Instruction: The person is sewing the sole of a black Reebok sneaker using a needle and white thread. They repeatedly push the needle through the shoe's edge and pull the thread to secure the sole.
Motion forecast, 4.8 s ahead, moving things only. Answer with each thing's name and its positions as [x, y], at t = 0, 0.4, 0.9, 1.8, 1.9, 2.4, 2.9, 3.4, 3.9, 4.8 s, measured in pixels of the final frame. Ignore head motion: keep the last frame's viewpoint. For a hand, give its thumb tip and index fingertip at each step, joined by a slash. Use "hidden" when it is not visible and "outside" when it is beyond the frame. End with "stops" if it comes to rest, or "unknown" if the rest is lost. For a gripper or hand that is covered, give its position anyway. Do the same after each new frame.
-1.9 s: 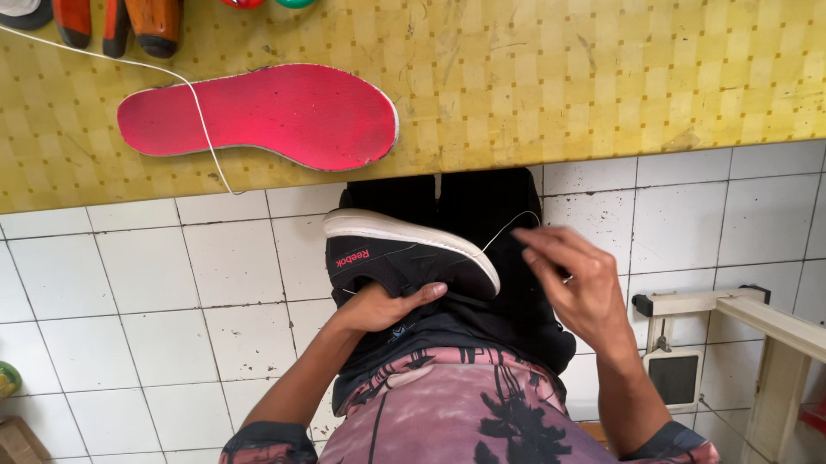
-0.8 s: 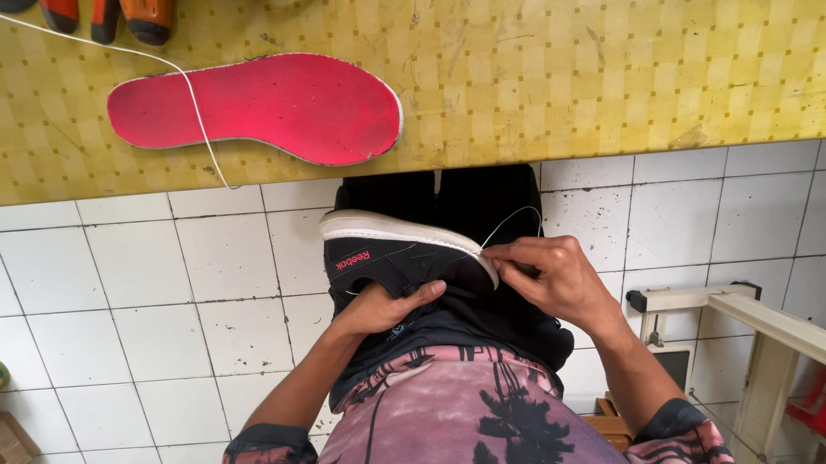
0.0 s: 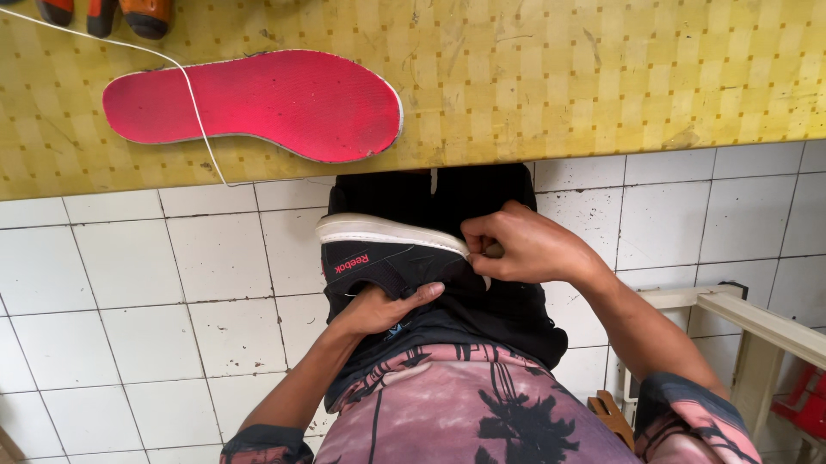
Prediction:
sewing awl needle: [490, 247] hidden hidden hidden hidden hidden hidden [508, 299] [541, 267] [588, 269]
white sewing thread: [504, 215] [503, 213] [357, 301] [501, 213] [504, 210] [503, 212] [501, 213] [492, 263] [506, 262] [515, 265]
left hand: [442, 294]/[443, 277] [434, 306]/[431, 271] [333, 315]/[338, 308] [425, 286]/[421, 281] [443, 285]/[437, 271] [452, 299]/[448, 277] [456, 284]/[442, 262] [454, 277]/[445, 267] [450, 272]/[437, 266] [442, 276]/[438, 267]
right hand: [474, 265]/[480, 269] [487, 262]/[486, 269] [483, 257]/[495, 259] [488, 257]/[485, 260] [488, 256]/[485, 259] [489, 261]/[489, 272] [490, 260]/[505, 272] [504, 271]/[496, 284] [528, 259]/[525, 279] [564, 293]/[573, 299]

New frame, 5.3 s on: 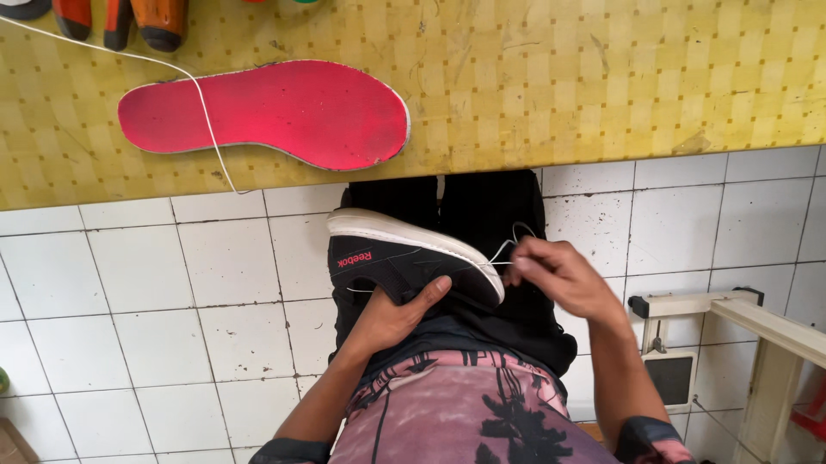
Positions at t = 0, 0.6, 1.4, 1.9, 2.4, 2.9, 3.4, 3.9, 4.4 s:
white sewing thread: [503, 258] [506, 266] [500, 275] [510, 259] [500, 267] [514, 259] [534, 232] stops
left hand: [452, 282]/[448, 272] [453, 290]/[441, 278] [410, 301]/[400, 308] [412, 297]/[392, 316] [410, 301]/[391, 322] [450, 306]/[452, 282] [441, 302]/[444, 285] stops
right hand: [516, 268]/[505, 281] [471, 285]/[477, 257] [469, 282]/[523, 300] [482, 283]/[488, 265] [476, 275]/[502, 280] [497, 280]/[504, 269] [532, 281]/[525, 261] [518, 286]/[500, 277] [507, 276]/[500, 279]

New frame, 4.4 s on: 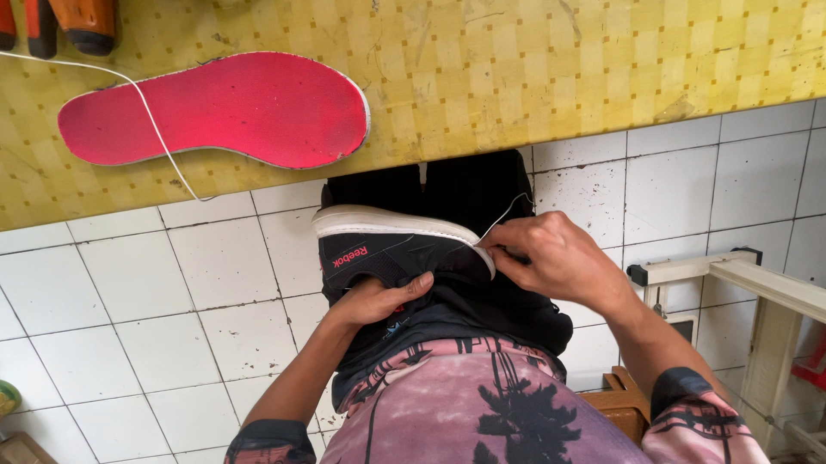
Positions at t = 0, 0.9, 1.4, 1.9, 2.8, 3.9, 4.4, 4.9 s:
sewing awl needle: [508, 254] [505, 241] [503, 240] hidden hidden [567, 237] [509, 245] hidden
white sewing thread: [503, 214] [503, 214] [339, 305] [497, 203] [500, 207] [509, 245] [478, 227] [507, 233]
left hand: [433, 288]/[432, 271] [384, 295]/[386, 273] [367, 314]/[370, 320] [381, 275]/[400, 299] [450, 269]/[438, 252] [434, 264]/[424, 257] [417, 262]/[417, 249] [417, 269]/[422, 252]
right hand: [493, 258]/[486, 261] [489, 256]/[491, 263] [490, 251]/[488, 251] [487, 253]/[489, 257] [486, 251]/[489, 256] [546, 247]/[544, 266] [487, 249]/[471, 243] [600, 210]/[592, 180]

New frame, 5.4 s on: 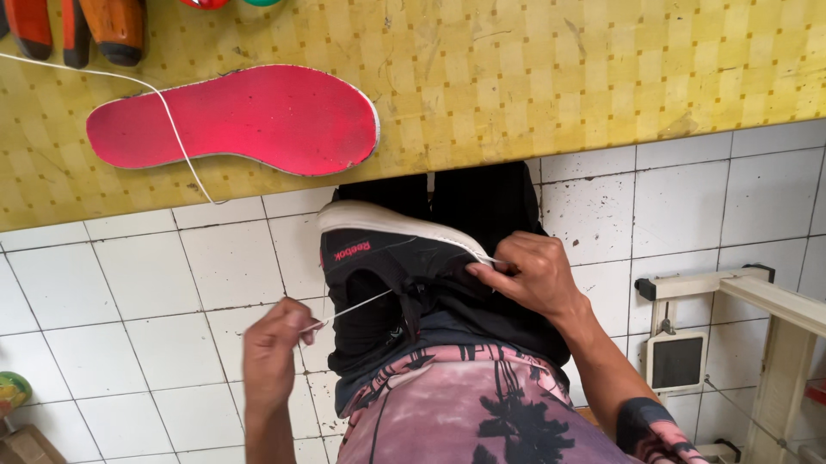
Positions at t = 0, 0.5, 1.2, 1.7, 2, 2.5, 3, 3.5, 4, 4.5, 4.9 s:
sewing awl needle: hidden hidden hidden [510, 269] [518, 277] [532, 291] [528, 286] [514, 263] [503, 262] [509, 256] hidden
white sewing thread: [351, 308] [338, 291] [344, 287] [486, 261] [509, 233] [523, 247] [523, 247] [470, 264] [416, 281] [360, 299] [355, 292]
left hand: [299, 322]/[314, 349] [185, 302]/[211, 330] [188, 289]/[207, 325] [403, 328]/[392, 275] [438, 301]/[445, 282] [438, 298]/[439, 280] [440, 294]/[443, 276] [440, 299]/[440, 284] [434, 293]/[434, 278] [331, 324]/[327, 322] [362, 314]/[364, 314]
right hand: [472, 270]/[514, 279] [472, 275]/[471, 272] [474, 258]/[497, 258] [476, 279]/[489, 275] [552, 220]/[561, 218] [512, 284]/[495, 272] [511, 277]/[493, 269] [494, 268]/[486, 268] [492, 273]/[488, 271] [495, 260]/[488, 257] [491, 256]/[496, 254]

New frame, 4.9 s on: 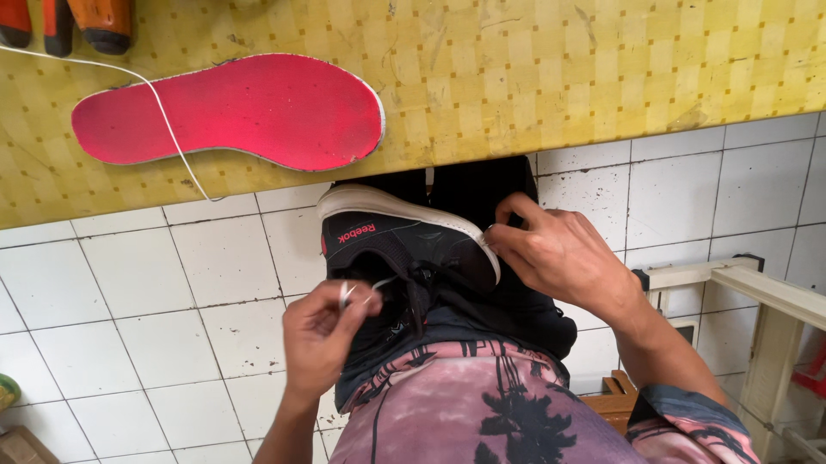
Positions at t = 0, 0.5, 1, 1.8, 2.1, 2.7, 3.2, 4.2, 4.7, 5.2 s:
black Reebok sneaker: [407, 245] [407, 247] [403, 249] [404, 248] [408, 245] [431, 229] [421, 231] [449, 231] [459, 226] [459, 225]
sewing awl needle: hidden hidden hidden hidden [566, 278] [658, 231] hidden hidden hidden hidden
white sewing thread: [361, 290] [351, 290] [343, 289] [503, 252] [513, 271] [551, 230] [510, 236] [338, 246] [390, 228] [388, 235]
left hand: [366, 311]/[369, 311] [449, 278]/[445, 267] [454, 277]/[438, 258] [468, 275]/[439, 254] [447, 269]/[423, 249] [433, 247]/[448, 242] [412, 249]/[425, 227] [201, 251]/[215, 290] [411, 239]/[391, 251] [392, 245]/[349, 272]
right hand: [496, 251]/[501, 249] [493, 253]/[500, 257] [495, 254]/[500, 269] [530, 252]/[522, 261] [540, 290]/[556, 314] [610, 234]/[605, 208] [541, 248]/[536, 273] [506, 239]/[566, 255] [512, 230]/[531, 217] [511, 223]/[528, 221]

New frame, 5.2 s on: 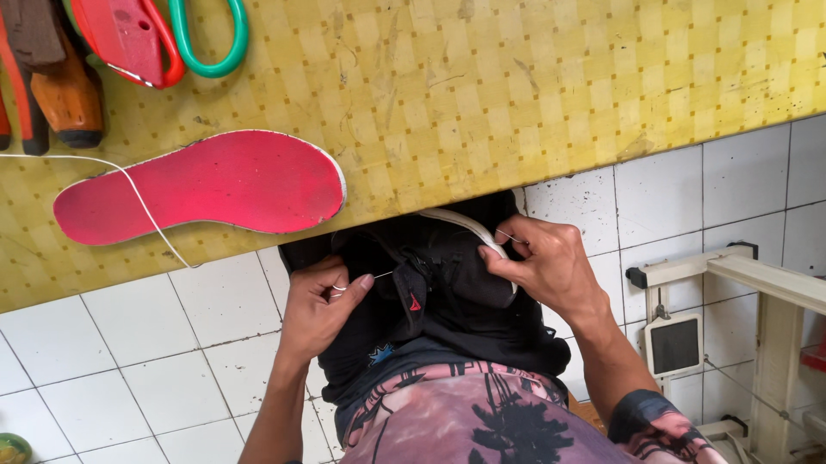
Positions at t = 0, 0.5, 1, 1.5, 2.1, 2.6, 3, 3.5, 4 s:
black Reebok sneaker: [436, 260] [434, 260] [420, 264] [413, 270] [415, 270] [413, 270] [412, 272] [407, 273] [422, 271]
sewing awl needle: hidden hidden [525, 270] [574, 297] [539, 293] [530, 293] [517, 274] [508, 277] [527, 270]
white sewing thread: [366, 280] [301, 266] [502, 248] [508, 262] stops
left hand: [372, 286]/[333, 317] [350, 298]/[330, 287] [447, 308]/[453, 277] [432, 311]/[442, 293] [433, 308]/[446, 287] [429, 308]/[443, 288] [426, 307]/[441, 291] [436, 313]/[443, 290] [232, 331]/[223, 323]
right hand: [486, 254]/[502, 251] [483, 262]/[503, 251] [481, 283]/[494, 258] [537, 286]/[528, 270] [513, 287]/[495, 283] [510, 290]/[501, 295] [502, 287]/[500, 296] [497, 291]/[498, 295] [514, 283]/[509, 289]

